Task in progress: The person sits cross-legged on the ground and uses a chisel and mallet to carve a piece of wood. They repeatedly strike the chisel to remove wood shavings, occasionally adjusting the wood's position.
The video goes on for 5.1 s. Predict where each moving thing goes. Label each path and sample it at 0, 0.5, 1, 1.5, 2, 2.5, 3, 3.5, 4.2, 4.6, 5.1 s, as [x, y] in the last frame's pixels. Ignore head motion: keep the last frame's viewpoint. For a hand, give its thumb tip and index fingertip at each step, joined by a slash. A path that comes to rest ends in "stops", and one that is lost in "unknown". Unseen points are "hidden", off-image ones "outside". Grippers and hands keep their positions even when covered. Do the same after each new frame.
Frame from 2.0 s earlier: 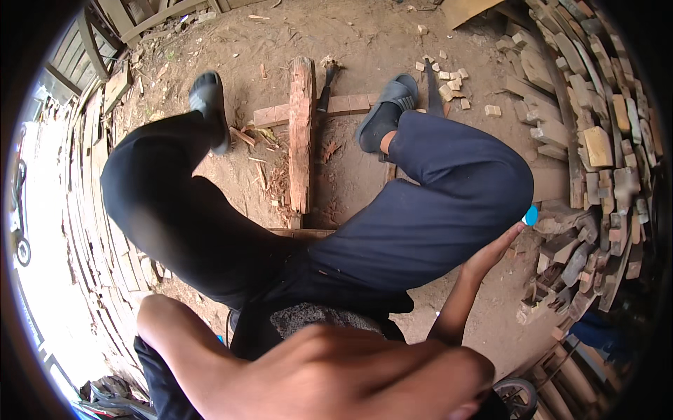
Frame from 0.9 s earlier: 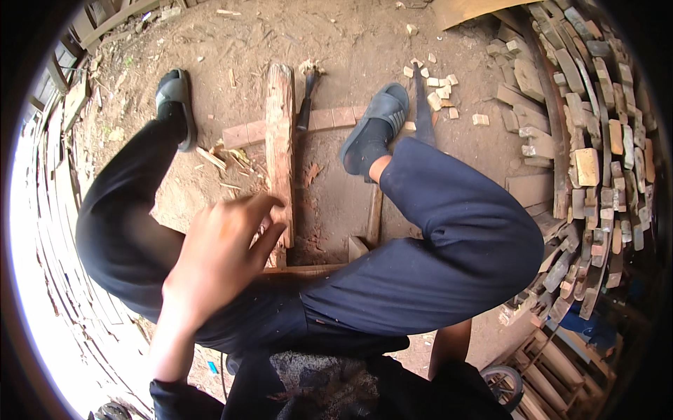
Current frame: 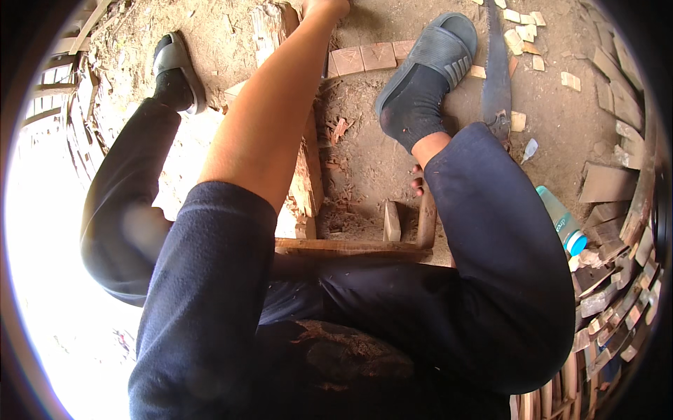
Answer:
dark chisel with frayed wooden handle: [314, 45] [312, 48] [285, 136] [304, 130] [306, 131] [308, 140] [308, 136] [310, 134] [311, 144] stops
hatchet with wooden handle: [427, 210] [460, 255] hidden outside [166, 361] [164, 358] [190, 372] [192, 364] [202, 350] [228, 344] [211, 373]
left hand: [337, 2]/outside [315, 14]/[306, 23] [287, 126]/[275, 131] [311, 122]/[295, 121] [315, 126]/[301, 118] [319, 131]/[305, 124] [321, 130]/[307, 122] [318, 127]/[306, 118] [323, 136]/[310, 126] [325, 146]/[312, 138] [320, 141]/[308, 134]
right hand: [402, 96]/[410, 98] [527, 153]/[525, 149] unknown

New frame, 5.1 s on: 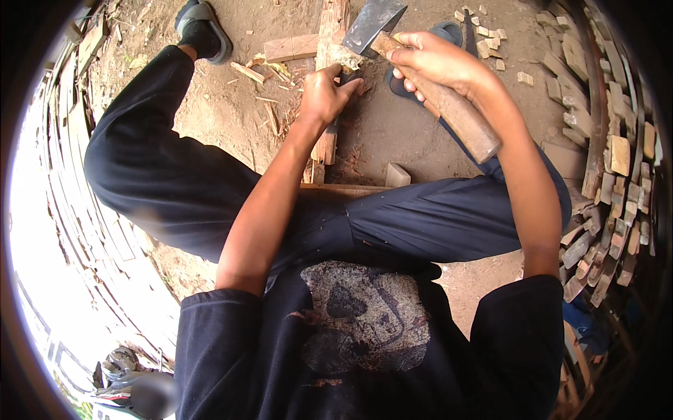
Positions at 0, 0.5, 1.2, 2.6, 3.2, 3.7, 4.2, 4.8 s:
hatchet with wooden handle: [423, 77] [419, 66] [407, 59] [411, 52] [414, 51] [406, 59] [414, 58] [414, 68]
left hand: [359, 83]/[344, 81] [354, 78]/[339, 74] [354, 77]/[334, 67] [357, 79]/[341, 69] stops
right hand: [388, 52]/[388, 51] [380, 43]/[382, 36] [367, 40]/[368, 28] [380, 37]/[383, 15] [380, 29]/[376, 15] [375, 45]/[373, 22] [387, 37]/[383, 24] [384, 49]/[381, 30]

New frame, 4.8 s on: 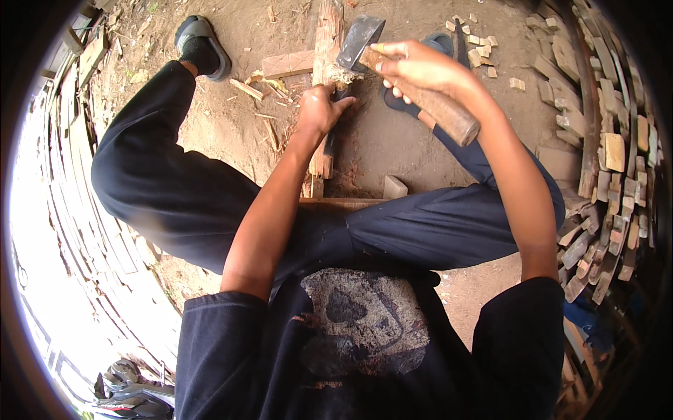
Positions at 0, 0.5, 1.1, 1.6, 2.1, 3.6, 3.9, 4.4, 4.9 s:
dark chisel with frayed wooden handle: [335, 110] [333, 107] [333, 108] [333, 108] [334, 117] [330, 119] [332, 129] [329, 124] [328, 120]
hatchet with wooden handle: [406, 81] [397, 66] [407, 72] [396, 66] [402, 90] [398, 73] [390, 99] [383, 104] [387, 98]
left hand: [352, 100]/[333, 86] [351, 98]/[335, 87] [349, 97]/[333, 90] [348, 98]/[333, 90] [352, 106]/[334, 104] [345, 108]/[328, 105] [347, 120]/[329, 116] [346, 113]/[329, 109] [343, 108]/[324, 105]
right hand: [377, 64]/[373, 44] [370, 50]/[372, 32] [375, 53]/[373, 35] [370, 56]/[373, 36] [372, 76]/[364, 57] [368, 53]/[370, 29] [358, 84]/[352, 63] [352, 89]/[345, 66] [358, 85]/[355, 62]

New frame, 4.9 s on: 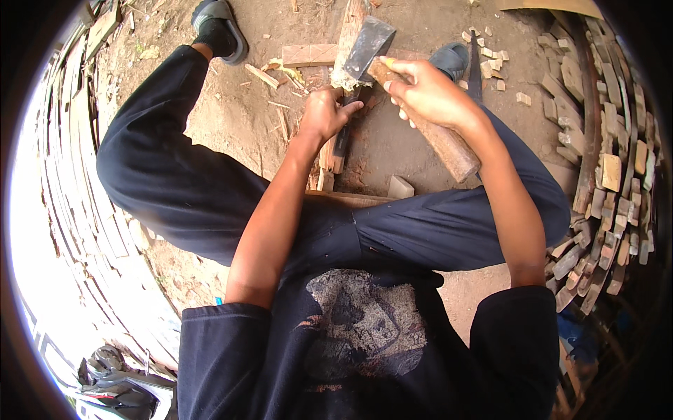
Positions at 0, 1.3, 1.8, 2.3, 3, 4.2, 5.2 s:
hatchet with wooden handle: [410, 100] [411, 90] [407, 89] [418, 86] [407, 104] [415, 82] [409, 78]
right hand: [384, 84]/[381, 61] [384, 75]/[381, 48] [384, 74]/[378, 46] [397, 71]/[394, 44] [381, 80]/[374, 59] [391, 69]/[390, 45] [385, 68]/[384, 45]

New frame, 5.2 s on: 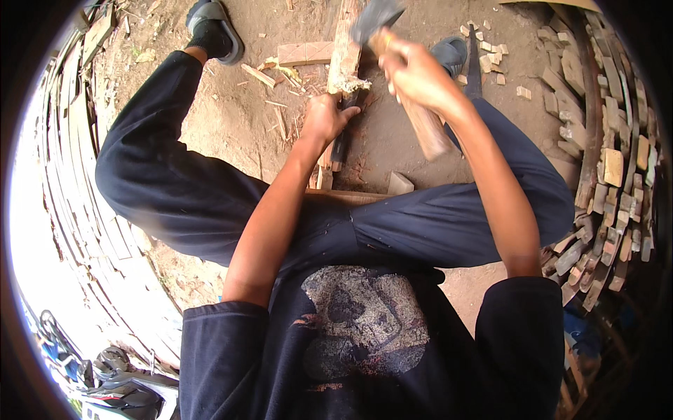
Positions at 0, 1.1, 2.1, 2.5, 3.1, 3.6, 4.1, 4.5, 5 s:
dark chisel with frayed wooden handle: [344, 119] [342, 120] [343, 125] [336, 123] [296, 105] [319, 86] [343, 90] [330, 92] [325, 83]
hatchet with wooden handle: [406, 76] [397, 87] [399, 70] [410, 108] [391, 129] [394, 131] stops
left hand: [356, 111]/[344, 103] [354, 111]/[341, 108] [354, 116]/[341, 115] [345, 114]/[332, 115] [300, 82]/[293, 89] [328, 62]/[316, 66] [357, 83]/[340, 78] [342, 78]/[330, 76] [340, 67]/[325, 62]
right hand: [381, 66]/[380, 43] [369, 69]/[365, 44] [373, 59]/[372, 35] [389, 91]/[382, 71] [381, 115]/[381, 104] [384, 114]/[379, 118] stops

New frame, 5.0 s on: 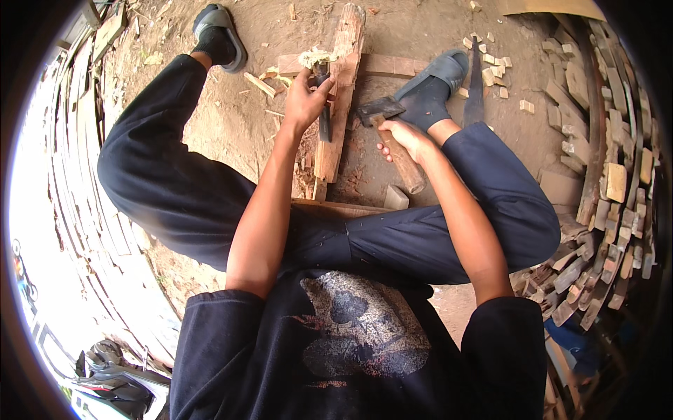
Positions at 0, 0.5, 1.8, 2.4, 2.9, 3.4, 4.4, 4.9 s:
dark chisel with frayed wooden handle: [322, 94] [332, 92] [338, 95] [336, 102] stops
hatchet with wooden handle: [393, 144] [425, 116] [377, 52] [381, 64] [380, 50] [380, 70] [390, 74] [394, 69]
left hand: [336, 79]/[322, 74] [341, 79]/[331, 77] [347, 84]/[334, 73] [347, 88]/[336, 77] [348, 89]/[339, 79] [347, 92]/[332, 81] [346, 92]/[341, 95] [347, 95]/[343, 94]
right hand: [381, 127]/[379, 134] [402, 102]/[404, 97] [341, 47]/[348, 29] [351, 59]/[355, 38] [348, 46]/[354, 22] [353, 64]/[354, 37] [359, 64]/[364, 36] [365, 60]/[367, 35]

